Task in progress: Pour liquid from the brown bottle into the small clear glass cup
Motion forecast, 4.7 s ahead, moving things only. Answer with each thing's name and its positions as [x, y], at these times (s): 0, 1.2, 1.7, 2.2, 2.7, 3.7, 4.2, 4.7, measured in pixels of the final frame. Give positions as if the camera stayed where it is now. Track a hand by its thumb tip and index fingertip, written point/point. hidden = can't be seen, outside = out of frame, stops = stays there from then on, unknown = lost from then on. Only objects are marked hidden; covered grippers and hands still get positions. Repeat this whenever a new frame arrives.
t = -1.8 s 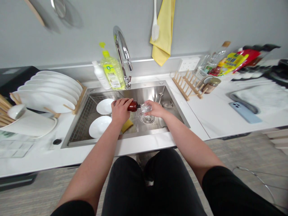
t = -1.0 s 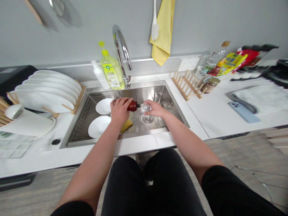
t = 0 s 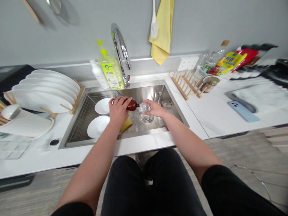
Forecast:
brown bottle: [130, 105] [130, 105] [130, 105] [127, 103] [105, 133] [106, 162] stops
small clear square container: [144, 107] [144, 107] [144, 107] [143, 106] [146, 108] [173, 155] [171, 189] [172, 205]
left hand: [126, 108]/[132, 98] [126, 108]/[132, 98] [127, 109]/[131, 98] [132, 109]/[124, 97] [120, 137]/[107, 121] [105, 162]/[88, 142] [40, 151]/[26, 151] unknown
right hand: [143, 114]/[142, 104] [143, 114]/[142, 104] [142, 114]/[142, 104] [143, 112]/[143, 102] [145, 115]/[147, 102] [172, 171]/[174, 140] [171, 214]/[172, 167] outside/[172, 178]

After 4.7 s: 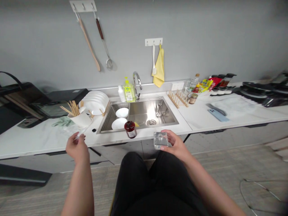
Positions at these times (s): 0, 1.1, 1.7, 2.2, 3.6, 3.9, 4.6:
small clear square container: [161, 140] [159, 154] [158, 157] [157, 156] [161, 150] [181, 122] [184, 108]
white pump cap: hidden [155, 148] [157, 152] [157, 150] [159, 145] [182, 118] [185, 105]
right hand: [160, 148]/[161, 133] [156, 164]/[157, 143] [157, 169]/[158, 145] [157, 169]/[158, 144] [160, 159]/[161, 140] [178, 124]/[184, 119] [180, 110]/[188, 108]

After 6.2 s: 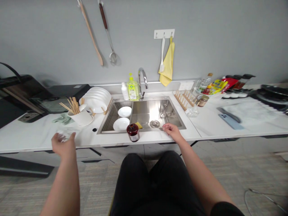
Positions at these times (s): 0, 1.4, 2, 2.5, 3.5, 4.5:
small clear square container: [65, 138] [156, 167] [156, 172] [156, 173] [155, 165] [158, 158]
white pump cap: [60, 137] [152, 164] [150, 167] [152, 173] [147, 153] [137, 152]
left hand: [77, 132]/[65, 134] [161, 180]/[152, 149] [160, 177]/[153, 152] [163, 189]/[158, 155] [154, 162]/[146, 148] [142, 158]/[136, 147]
right hand: [162, 128]/[163, 128] [156, 191]/[153, 162] [157, 196]/[152, 164] [157, 196]/[152, 163] [154, 184]/[155, 157] [157, 172]/[158, 150]

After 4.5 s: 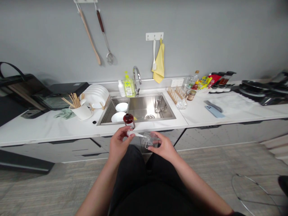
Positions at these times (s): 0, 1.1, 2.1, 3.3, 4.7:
brown bottle: [129, 121] [129, 121] [129, 120] [137, 102] [138, 102]
small clear square container: [150, 140] [155, 130] [157, 127] [147, 107] [148, 106]
white pump cap: [131, 133] [86, 125] [89, 125] stops
left hand: [135, 134]/[131, 128] [90, 124]/[87, 125] [135, 125]/[128, 117] [139, 108]/[137, 100] [136, 107]/[139, 100]
right hand: [148, 148]/[150, 133] [154, 135]/[157, 125] [155, 132]/[158, 123] [145, 110]/[146, 105] [146, 109]/[146, 104]

